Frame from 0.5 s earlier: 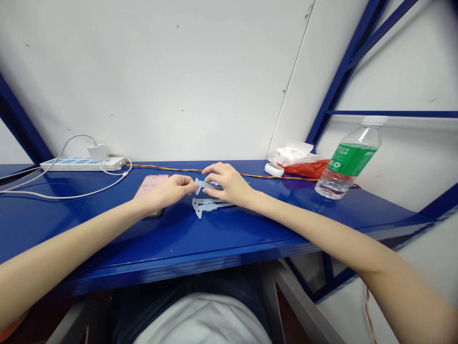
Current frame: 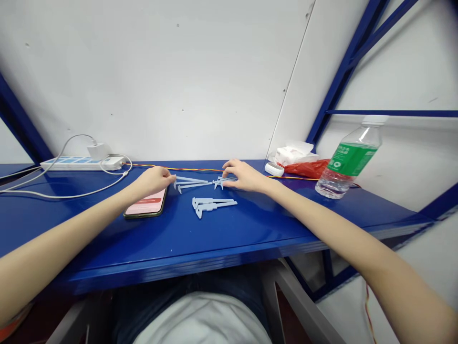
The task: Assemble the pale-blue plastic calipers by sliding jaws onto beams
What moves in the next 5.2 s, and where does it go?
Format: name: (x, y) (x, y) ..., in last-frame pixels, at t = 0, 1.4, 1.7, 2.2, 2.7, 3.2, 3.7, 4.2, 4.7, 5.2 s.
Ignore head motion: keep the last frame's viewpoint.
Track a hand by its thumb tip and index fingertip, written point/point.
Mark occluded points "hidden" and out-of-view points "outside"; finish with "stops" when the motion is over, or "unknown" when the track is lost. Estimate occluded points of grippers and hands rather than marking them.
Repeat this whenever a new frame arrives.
pale-blue plastic caliper: (213, 206) (213, 206) (213, 206) (212, 206) (210, 188) (195, 181) (195, 182) (196, 183) (196, 184) (201, 183)
pale-blue plastic caliper: (210, 201) (204, 177) (195, 184) hidden hidden hidden hidden hidden hidden hidden
left hand: (176, 178)/(169, 184) (192, 181)/(185, 189) (183, 182)/(173, 190) (189, 189)/(180, 196) (204, 189)/(190, 197) (183, 178)/(175, 187) (186, 189)/(183, 185) (185, 187)/(182, 190) (181, 186)/(179, 187) (185, 185)/(181, 186)
right hand: (223, 185)/(223, 181) (214, 184)/(215, 182) (225, 187)/(225, 183) (214, 208)/(216, 207) (209, 193)/(210, 189) (224, 186)/(224, 183) (224, 192)/(222, 185) (222, 187)/(220, 184) (223, 185)/(222, 182) (218, 186)/(217, 183)

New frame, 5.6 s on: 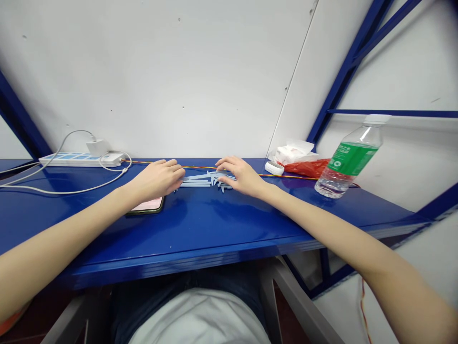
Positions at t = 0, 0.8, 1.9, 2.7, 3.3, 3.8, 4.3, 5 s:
pale-blue plastic caliper: (200, 177) (201, 177) (202, 183) (209, 200) (213, 201) stops
left hand: (183, 179)/(177, 180) (190, 179)/(186, 173) (183, 184)/(185, 185) (185, 188)/(183, 186) (180, 184)/(178, 188) (179, 185)/(177, 186) (182, 185)/(180, 186) (187, 186)/(183, 186)
right hand: (218, 177)/(216, 175) (213, 183)/(214, 180) (208, 187)/(211, 184) (207, 202)/(215, 198) (229, 190)/(228, 189) (228, 191)/(229, 191) (226, 192)/(227, 192) (223, 186)/(221, 185)

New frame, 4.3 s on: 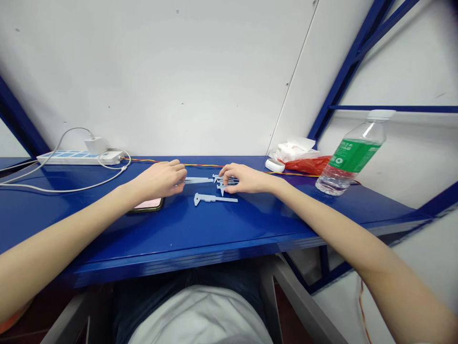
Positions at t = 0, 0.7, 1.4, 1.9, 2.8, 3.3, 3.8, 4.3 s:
pale-blue plastic caliper: (198, 179) (204, 180) (206, 179) (212, 180) (202, 177) (212, 183) (212, 189) (215, 193)
left hand: (182, 182)/(180, 184) (187, 184)/(183, 183) (196, 181)/(191, 177) (202, 190)/(196, 187) (178, 176)/(178, 177) (199, 189)/(192, 195) (189, 183)/(189, 185) (183, 185)/(183, 184)
right hand: (226, 190)/(227, 190) (223, 184)/(222, 182) (213, 184)/(214, 181) (211, 186)/(213, 183) (214, 180)/(217, 179) (209, 188)/(210, 185) (208, 194)/(212, 190) (223, 182)/(224, 181)

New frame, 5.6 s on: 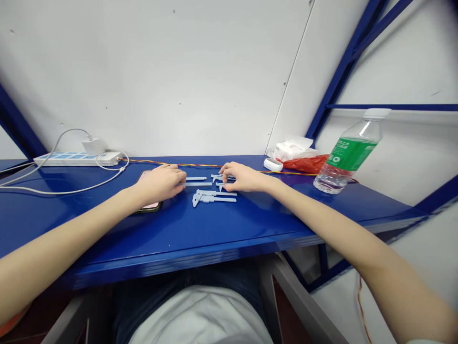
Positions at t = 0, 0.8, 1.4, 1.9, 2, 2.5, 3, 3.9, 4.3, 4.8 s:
pale-blue plastic caliper: (198, 184) (202, 179) (206, 180) (207, 176) (210, 182) (208, 189) (204, 175) (214, 188) stops
left hand: (184, 185)/(180, 187) (184, 181)/(180, 183) (193, 184)/(188, 186) (190, 183)/(187, 185) (195, 188)/(191, 191) (195, 189)/(192, 191) (183, 178)/(182, 181) (176, 182)/(176, 185) (175, 180)/(175, 182) (180, 177)/(178, 179)
right hand: (226, 187)/(228, 187) (222, 182)/(221, 179) (210, 188)/(211, 182) (213, 181)/(214, 181) (211, 184)/(212, 183) (206, 190)/(205, 189) (213, 181)/(216, 181) (223, 180)/(224, 179) (224, 181)/(225, 182) (219, 176)/(218, 175)

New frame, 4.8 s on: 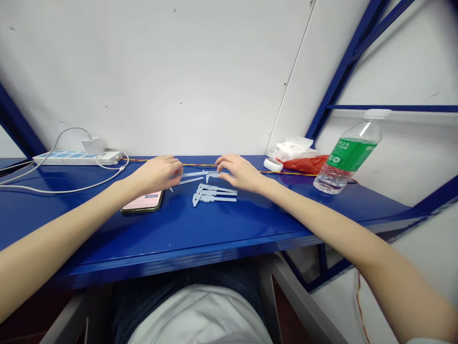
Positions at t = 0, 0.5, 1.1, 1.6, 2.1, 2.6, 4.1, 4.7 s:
pale-blue plastic caliper: (200, 174) (200, 173) (204, 177) (208, 177) (207, 181) (200, 167) (209, 176) (211, 179)
left hand: (179, 176)/(178, 178) (177, 175)/(176, 176) (191, 178)/(189, 179) (193, 184)/(190, 185) (191, 184)/(190, 182) (176, 168)/(175, 171) (150, 184)/(155, 162) (150, 179)/(156, 162)
right hand: (219, 175)/(218, 175) (220, 173)/(219, 173) (209, 181)/(208, 177) (212, 178)/(213, 178) (207, 182)/(207, 181) (212, 172)/(214, 171) (210, 178)/(212, 178) (211, 181)/(214, 182)

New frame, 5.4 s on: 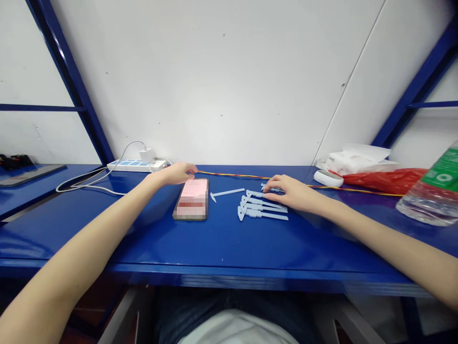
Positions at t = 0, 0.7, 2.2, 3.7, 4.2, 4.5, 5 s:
left hand: (193, 178)/(197, 175) (195, 178)/(196, 175) (205, 190)/(207, 174) (196, 178)/(203, 181) stops

